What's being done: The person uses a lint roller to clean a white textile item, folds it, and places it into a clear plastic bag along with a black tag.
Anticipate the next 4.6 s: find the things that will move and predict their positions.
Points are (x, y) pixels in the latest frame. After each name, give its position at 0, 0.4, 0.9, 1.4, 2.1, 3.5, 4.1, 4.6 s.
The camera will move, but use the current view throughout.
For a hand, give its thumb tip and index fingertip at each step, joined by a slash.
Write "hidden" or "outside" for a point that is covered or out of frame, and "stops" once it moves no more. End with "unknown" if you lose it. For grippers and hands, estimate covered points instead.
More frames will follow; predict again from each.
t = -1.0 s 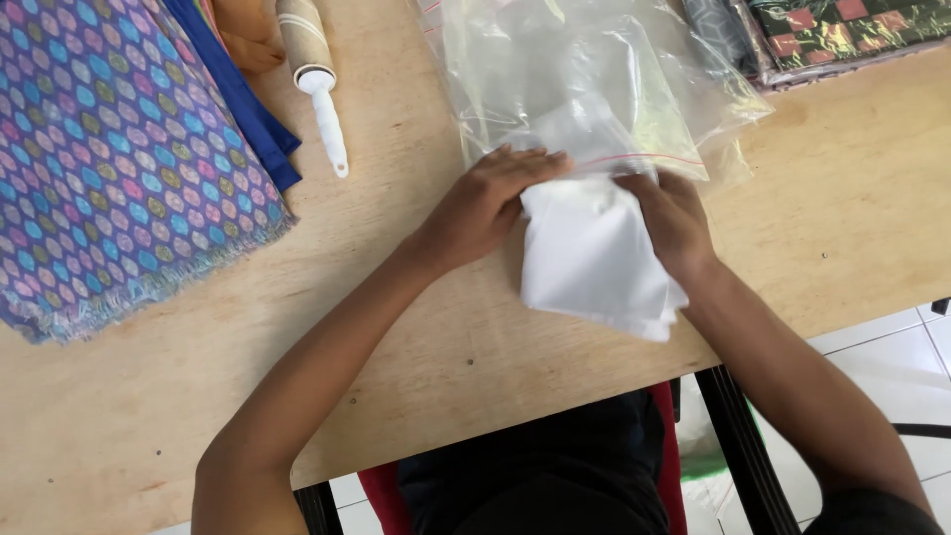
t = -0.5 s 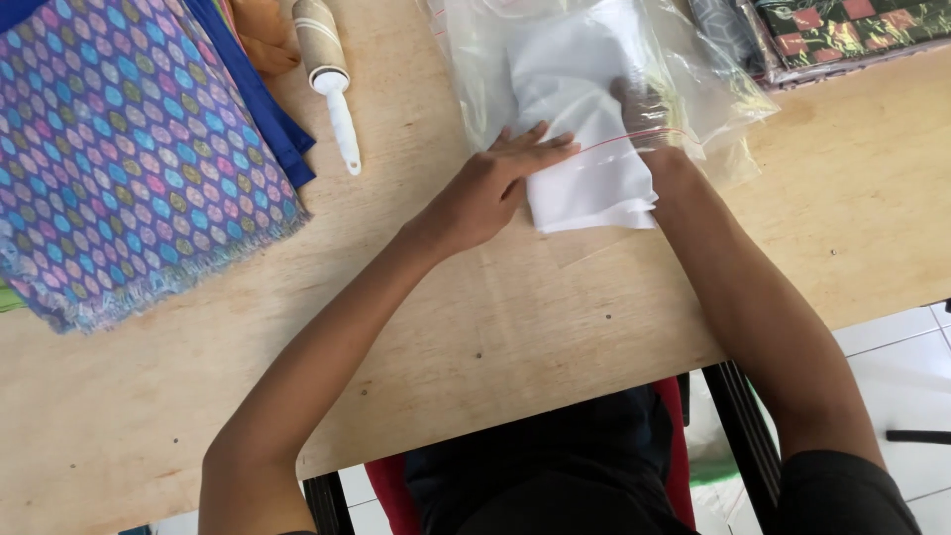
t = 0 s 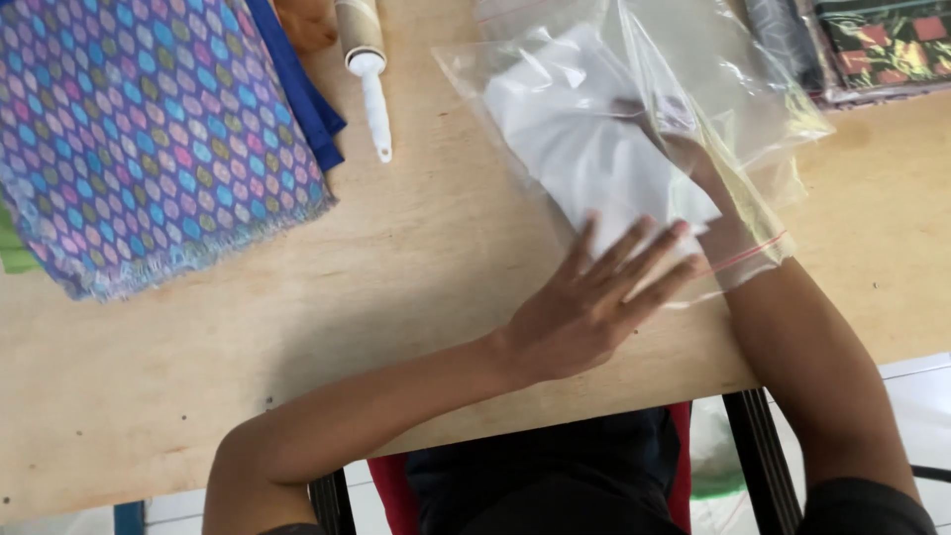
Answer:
folded white cloth with black tag: (597, 152) (567, 131) (545, 140) (530, 149) (529, 151) (531, 158) (547, 159) (559, 130)
clear plastic zip bag: (624, 149) (617, 142) (596, 146) (592, 153) (581, 157) (573, 158) (584, 159) (598, 142)
left hand: (629, 290)/(694, 261) (611, 297)/(669, 255) (642, 296)/(676, 269) (602, 286)/(674, 259) (623, 275)/(670, 263) (617, 291)/(660, 258) (608, 301)/(664, 261) (593, 287)/(660, 259)
right hand: (623, 80)/(616, 88) (599, 85)/(606, 81) (576, 118)/(570, 92) (553, 147)/(556, 146) (544, 175)/(581, 144) (536, 134)/(564, 118) (547, 125)/(583, 108) (574, 67)/(586, 48)

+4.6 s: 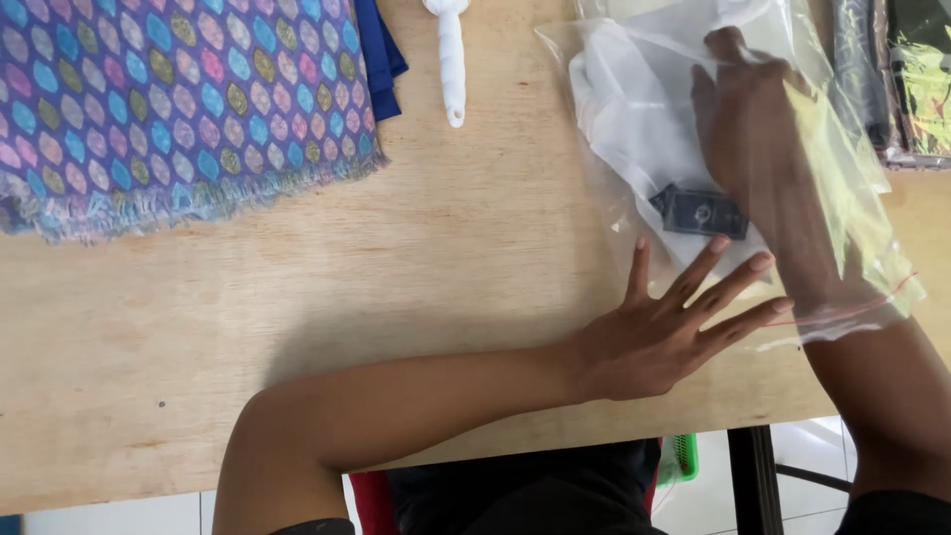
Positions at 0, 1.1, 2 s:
folded white cloth with black tag: (661, 134) (658, 165) (688, 178)
clear plastic zip bag: (724, 160) (715, 186) (742, 189)
left hand: (683, 314)/(784, 303) (755, 420)/(828, 464) (621, 177)/(634, 108)
right hand: (708, 69)/(718, 50) (738, 56)/(719, 34) (756, 174)/(738, 83)

